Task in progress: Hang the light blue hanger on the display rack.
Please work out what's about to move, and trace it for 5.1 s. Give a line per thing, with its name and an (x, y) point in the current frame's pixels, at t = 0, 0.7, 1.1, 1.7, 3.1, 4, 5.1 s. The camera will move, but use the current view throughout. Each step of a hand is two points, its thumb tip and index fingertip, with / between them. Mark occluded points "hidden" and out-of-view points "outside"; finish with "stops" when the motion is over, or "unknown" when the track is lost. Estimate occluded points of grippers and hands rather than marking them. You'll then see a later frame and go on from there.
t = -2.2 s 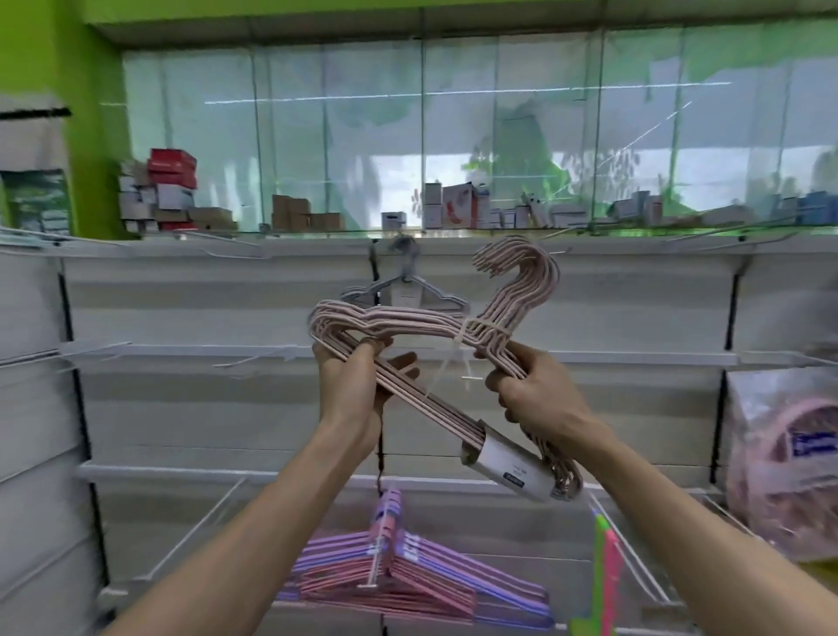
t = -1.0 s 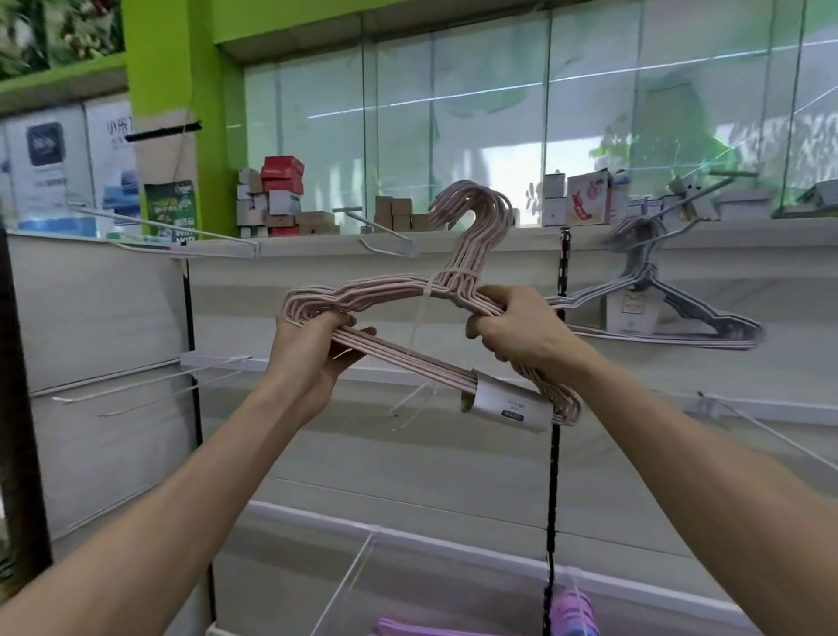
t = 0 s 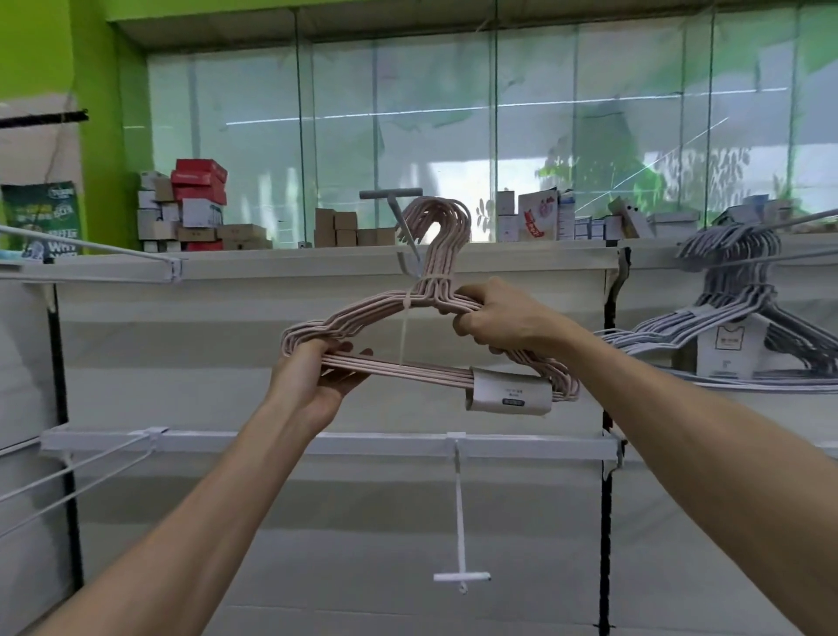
pale pink metal hanger bundle: (429, 328) (430, 338) (434, 342) (426, 347) hidden hidden hidden
left hand: (345, 347)/(345, 338) (360, 371)/(364, 365) (353, 379)/(316, 331) (368, 352)/(387, 313) unknown
right hand: (457, 323)/(449, 322) (458, 333)/(460, 336) (458, 332)/(442, 313) (459, 339)/(448, 332) unknown

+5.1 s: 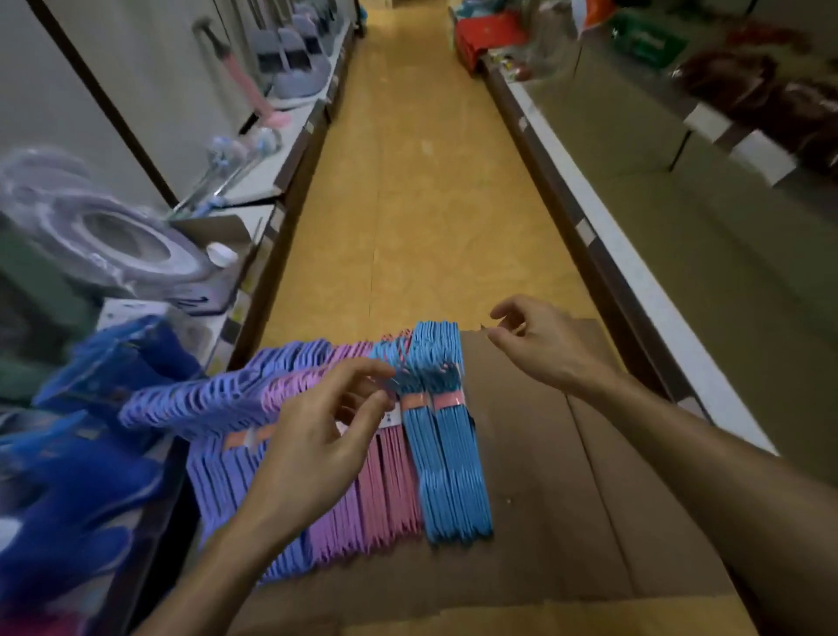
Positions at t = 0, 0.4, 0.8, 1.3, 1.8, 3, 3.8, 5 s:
light blue hanger bundle: (439, 426) (439, 426) (438, 438) (465, 450) (510, 467) (514, 432) (532, 312) hidden
left hand: (387, 393)/(399, 376) (402, 437)/(413, 426) (398, 422)/(403, 413) (418, 396)/(393, 354) (477, 384)/(480, 369) (449, 388)/(433, 383) (405, 257)/(399, 276) unknown
right hand: (489, 322)/(492, 311) (474, 421)/(484, 407) (435, 450)/(439, 444) (469, 462)/(464, 451) (496, 477)/(510, 457) (536, 441)/(551, 409) (596, 341)/(573, 314) unknown

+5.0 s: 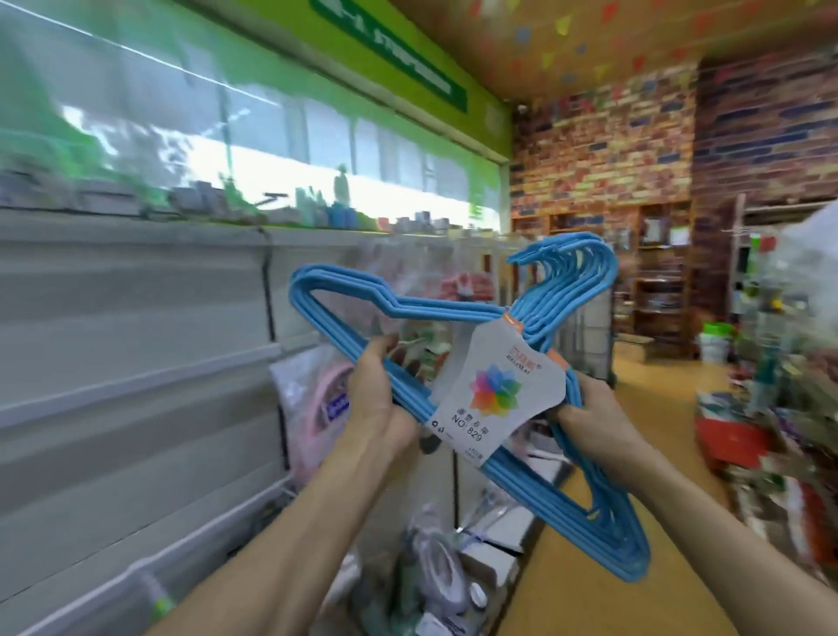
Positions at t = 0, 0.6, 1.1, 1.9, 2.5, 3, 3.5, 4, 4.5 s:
light blue hanger bundle: (495, 391) (41, 553) hidden hidden hidden hidden hidden hidden hidden
left hand: (411, 335)/(416, 347) outside unknown
right hand: (537, 408)/(524, 391) (237, 495)/(195, 467) unknown

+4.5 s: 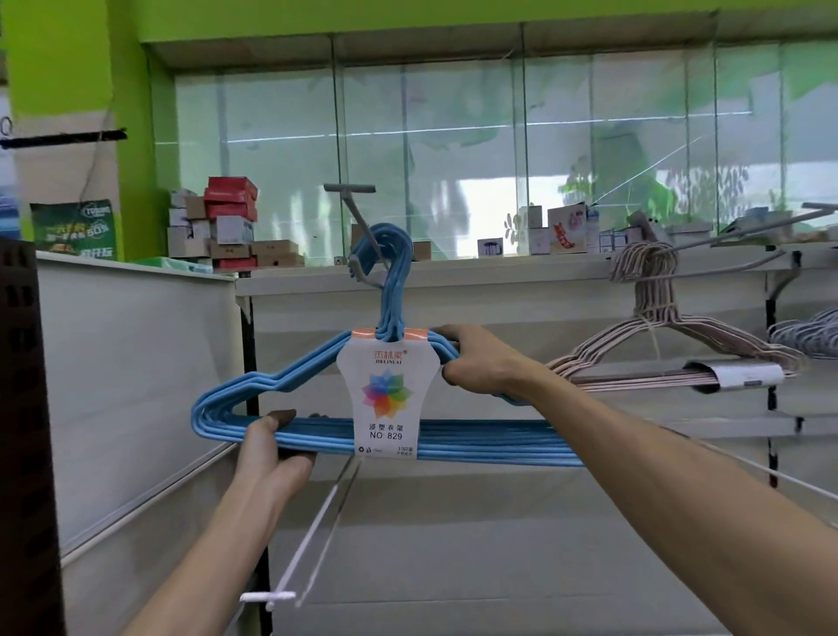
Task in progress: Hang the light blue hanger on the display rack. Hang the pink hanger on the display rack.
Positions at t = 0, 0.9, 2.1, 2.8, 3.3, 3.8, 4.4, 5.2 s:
light blue hanger bundle: (386, 391) (389, 389) (778, 456) hidden hidden hidden hidden hidden
left hand: (302, 413)/(298, 409) (311, 405)/(313, 406) outside unknown
right hand: (443, 372)/(420, 335) (434, 379)/(419, 351) outside unknown

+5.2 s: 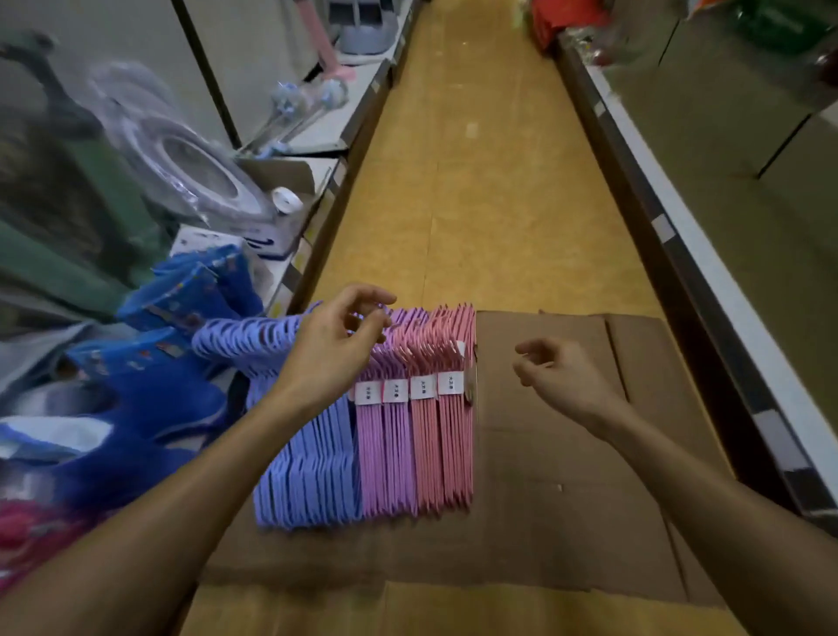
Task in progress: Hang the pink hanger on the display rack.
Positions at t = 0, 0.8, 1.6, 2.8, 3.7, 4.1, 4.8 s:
pink plastic hanger bundle: (440, 409) (439, 412) (497, 425) (521, 392) (547, 256) hidden hidden
left hand: (381, 309)/(394, 299) (428, 370)/(431, 324) (487, 375)/(498, 336) (469, 369)/(460, 369) (412, 183)/(417, 187) unknown
right hand: (517, 359)/(516, 349) (430, 439)/(433, 433) (477, 445)/(519, 402) (545, 446)/(545, 403) (633, 285)/(607, 230) unknown

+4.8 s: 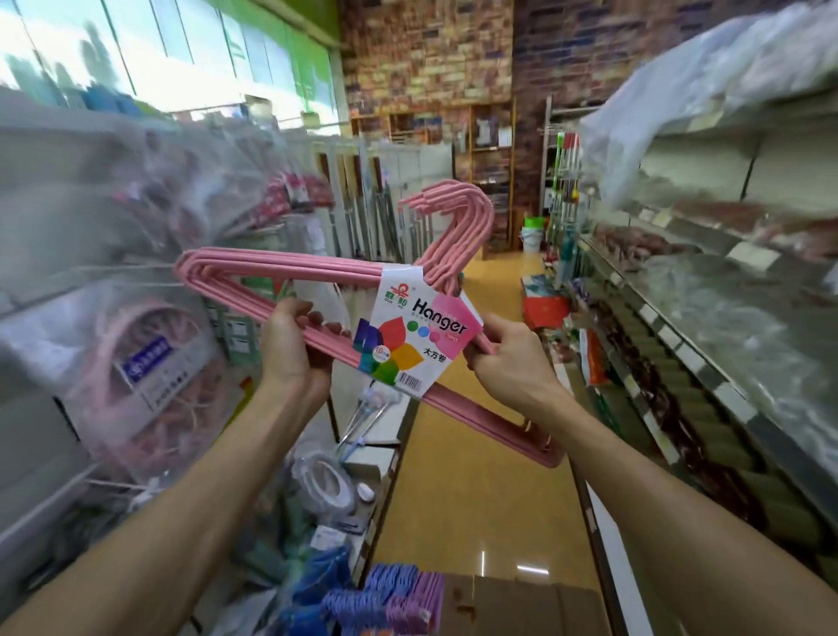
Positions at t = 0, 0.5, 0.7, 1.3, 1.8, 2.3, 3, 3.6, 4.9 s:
pink plastic hanger bundle: (412, 333) (302, 352) (191, 390) outside hidden hidden outside outside outside
left hand: (314, 306)/(309, 314) (75, 334)/(57, 355) outside unknown
right hand: (473, 345)/(461, 345) (349, 378)/(313, 348) (233, 425)/(189, 392) outside unknown

